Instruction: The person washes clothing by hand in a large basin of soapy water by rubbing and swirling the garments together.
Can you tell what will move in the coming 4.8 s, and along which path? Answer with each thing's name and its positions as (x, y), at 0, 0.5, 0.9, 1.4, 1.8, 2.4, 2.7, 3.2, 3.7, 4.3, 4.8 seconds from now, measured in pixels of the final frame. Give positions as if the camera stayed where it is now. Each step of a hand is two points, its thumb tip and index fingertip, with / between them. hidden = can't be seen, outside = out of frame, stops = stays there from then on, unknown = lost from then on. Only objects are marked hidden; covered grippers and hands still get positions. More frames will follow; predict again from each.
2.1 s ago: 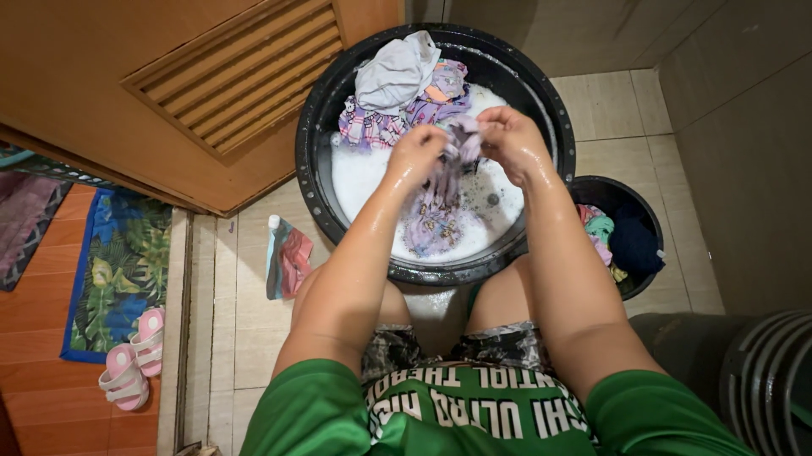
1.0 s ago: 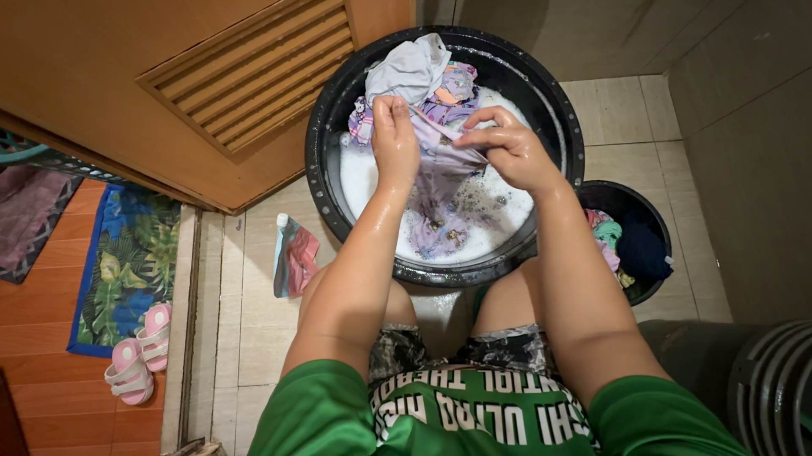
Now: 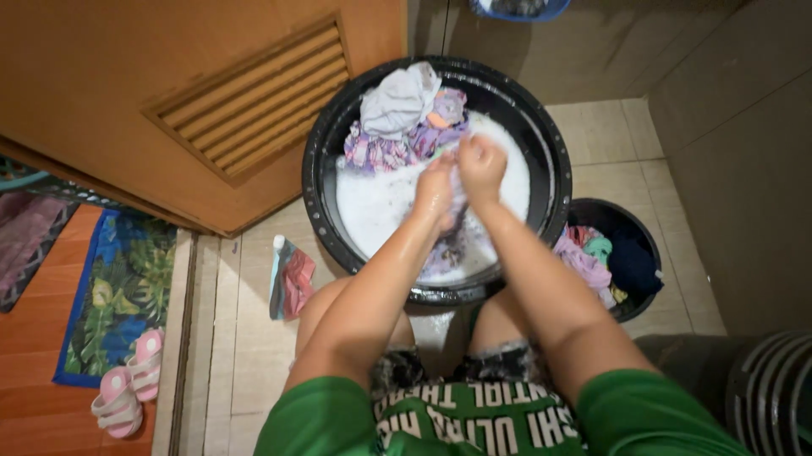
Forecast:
lilac cartoon-print garment: (457, 213) (435, 202) (430, 175) (454, 201) (417, 176) (457, 198) (432, 211) (443, 203) (412, 192) (462, 181) (444, 181)
left hand: (454, 153)/(467, 152) (455, 138)/(448, 137) (440, 148)/(449, 163) (487, 177)/(479, 175) (362, 126)/(377, 125) (451, 165)/(466, 171) (413, 181)/(392, 173) (445, 185)/(445, 184) (436, 154)/(454, 159) (467, 208)/(460, 204) (408, 131)/(416, 132)
right hand: (444, 142)/(458, 154) (444, 175)/(447, 142) (408, 174)/(418, 182) (472, 123)/(482, 141) (457, 183)/(461, 177) (465, 142)/(470, 154) (466, 193)/(477, 192) (458, 173)/(458, 154) (450, 153)/(458, 144) (488, 125)/(499, 139) (479, 169)/(473, 169)

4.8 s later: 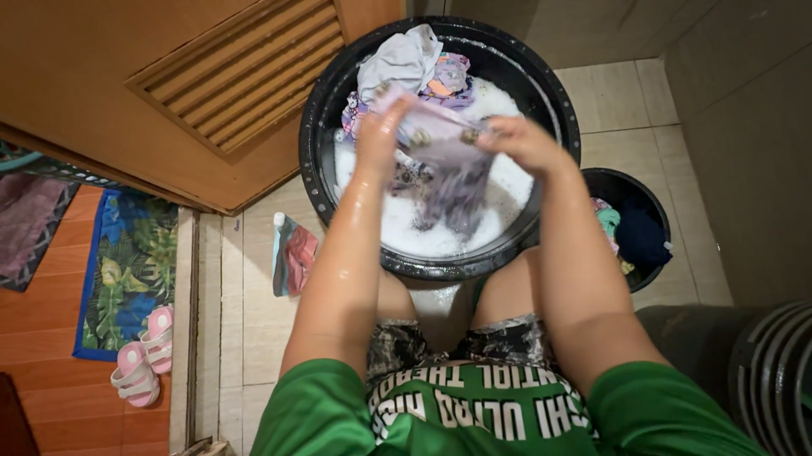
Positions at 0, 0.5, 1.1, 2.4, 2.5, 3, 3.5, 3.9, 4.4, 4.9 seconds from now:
lilac cartoon-print garment: (444, 158) (451, 127) (430, 177) (451, 150) (445, 146) (467, 181) (449, 177) (455, 159) (450, 164) (466, 193)
left hand: (405, 106)/(414, 107) (345, 87)/(385, 85) (442, 141)/(454, 140) (444, 127)/(454, 119) (446, 120)/(445, 100) (458, 152)/(466, 151) (459, 142)/(452, 129) (430, 118)/(445, 105) (440, 114)/(447, 118) (447, 138)/(456, 144)
right hand: (480, 145)/(475, 145) (549, 91)/(548, 93) (431, 145)/(440, 140) (492, 108)/(497, 107) (464, 147)/(464, 125) (469, 103)/(473, 114) (467, 147)/(459, 142) (493, 182)/(494, 171) (457, 172)/(458, 157) (460, 113)/(457, 122)

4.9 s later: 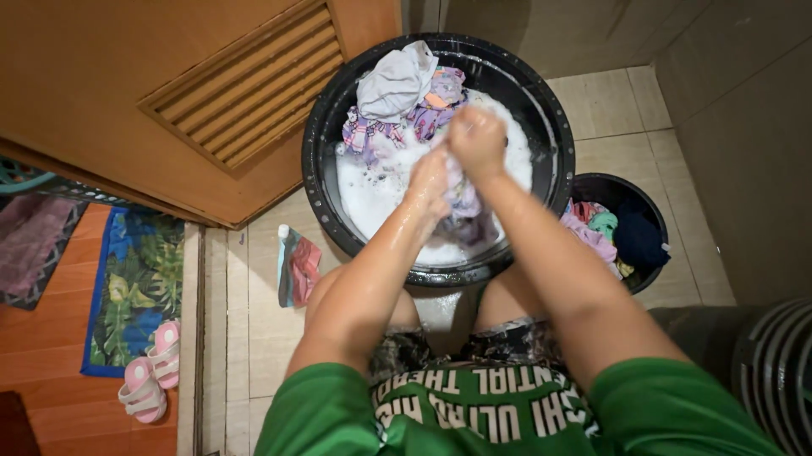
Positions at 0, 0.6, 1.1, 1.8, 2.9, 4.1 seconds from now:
lilac cartoon-print garment: (464, 196) (444, 161) (445, 200) (441, 150) (441, 159) (448, 159)
left hand: (444, 144)/(453, 149) (405, 111)/(423, 121) (449, 137)/(467, 145) (379, 117)/(405, 111) (371, 112)/(397, 107) (418, 116)/(435, 102)
right hand: (457, 119)/(454, 128) (473, 156)/(474, 155) (460, 116)/(465, 128) (500, 144)/(490, 133) (480, 153)/(480, 149) (461, 207)/(461, 197)

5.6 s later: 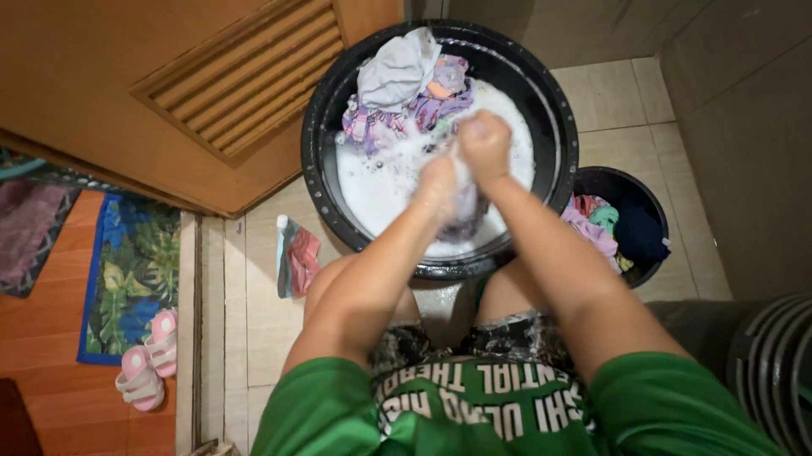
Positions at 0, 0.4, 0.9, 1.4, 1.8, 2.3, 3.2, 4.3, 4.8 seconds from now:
lilac cartoon-print garment: (464, 190) (459, 159) (438, 164) (459, 178) (474, 182) (461, 173) (436, 186) (473, 184) (462, 199)
left hand: (447, 146)/(461, 153) (391, 113)/(420, 113) (407, 128)/(423, 125) (449, 135)/(464, 138) (478, 184)/(480, 173) (410, 194)/(401, 181) (402, 253)/(406, 232) (462, 151)/(465, 142) (435, 143)/(451, 144)
right hand: (463, 119)/(469, 130) (510, 118)/(525, 118) (447, 165)/(446, 149) (459, 141)/(465, 141) (497, 137)/(501, 140) (511, 182)/(510, 167) (436, 232)/(432, 222) (481, 179)/(474, 154) (438, 115)/(442, 122)

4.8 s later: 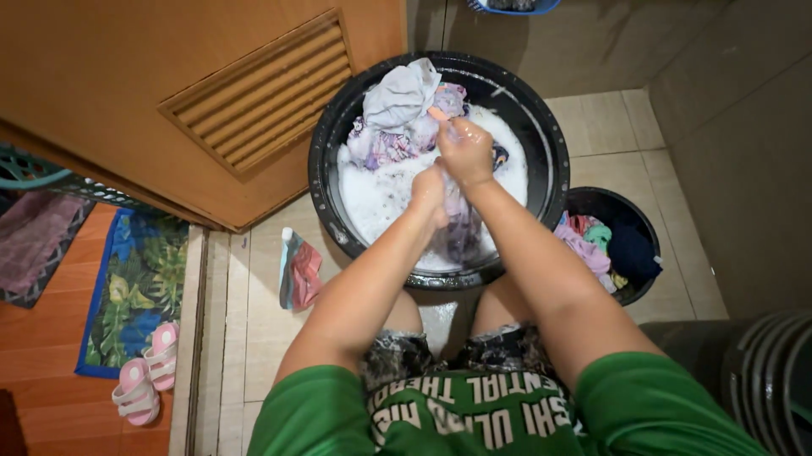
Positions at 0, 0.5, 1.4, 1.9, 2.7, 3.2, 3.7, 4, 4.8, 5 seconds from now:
lilac cartoon-print garment: (459, 213) (458, 216) (459, 187) (434, 171) (444, 200) (464, 176) (451, 178) (458, 173) (454, 182) (457, 180)
left hand: (434, 160)/(449, 162) (469, 167)/(464, 157) (440, 147)/(455, 160) (345, 129)/(384, 139) (432, 141)/(444, 145) (453, 165)/(450, 139) (442, 158)/(443, 149) (444, 174)/(440, 154) (450, 171)/(442, 156) (447, 150)/(452, 141)
right hand: (436, 133)/(441, 140) (464, 162)/(470, 161) (453, 115)/(477, 122) (464, 166)/(463, 157) (440, 189)/(444, 175) (473, 153)/(465, 137) (465, 174)/(464, 153) (479, 155)/(468, 136) (471, 172)/(461, 151) (466, 169)/(472, 152)

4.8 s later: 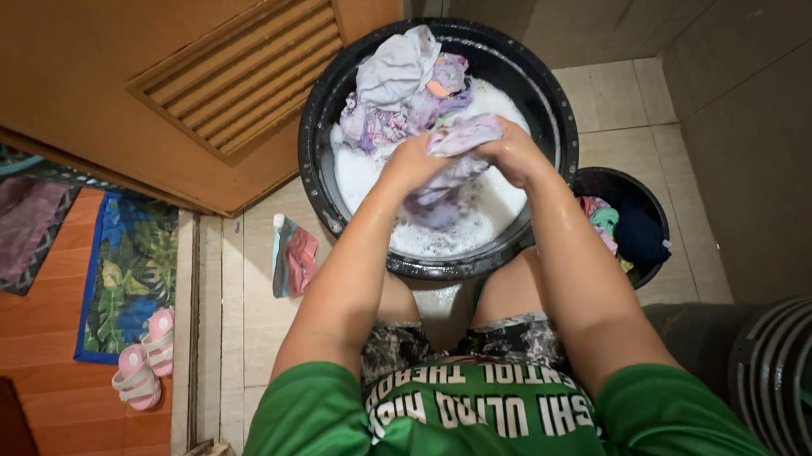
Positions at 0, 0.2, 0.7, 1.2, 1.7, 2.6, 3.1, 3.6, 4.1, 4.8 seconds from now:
lilac cartoon-print garment: (454, 162) (457, 159) (459, 159) (455, 159) (447, 158) (448, 168) (448, 165) (438, 159) (441, 199) (461, 168)
left hand: (449, 151)/(441, 133) (447, 127)/(452, 116) (458, 133)/(459, 119) (440, 136)/(454, 128) (444, 119)/(470, 96) (444, 154)/(425, 144) (435, 123)/(438, 124) (390, 113)/(411, 115) (455, 146)/(469, 143) (449, 135)/(468, 141)
right hand: (473, 152)/(462, 128) (467, 147)/(474, 129) (477, 147)/(477, 125) (470, 136)/(469, 115) (468, 146)/(457, 137) (497, 110)/(480, 118) (485, 135)/(490, 123) (481, 125)/(487, 131) (454, 117)/(466, 132) (482, 102)/(483, 121)

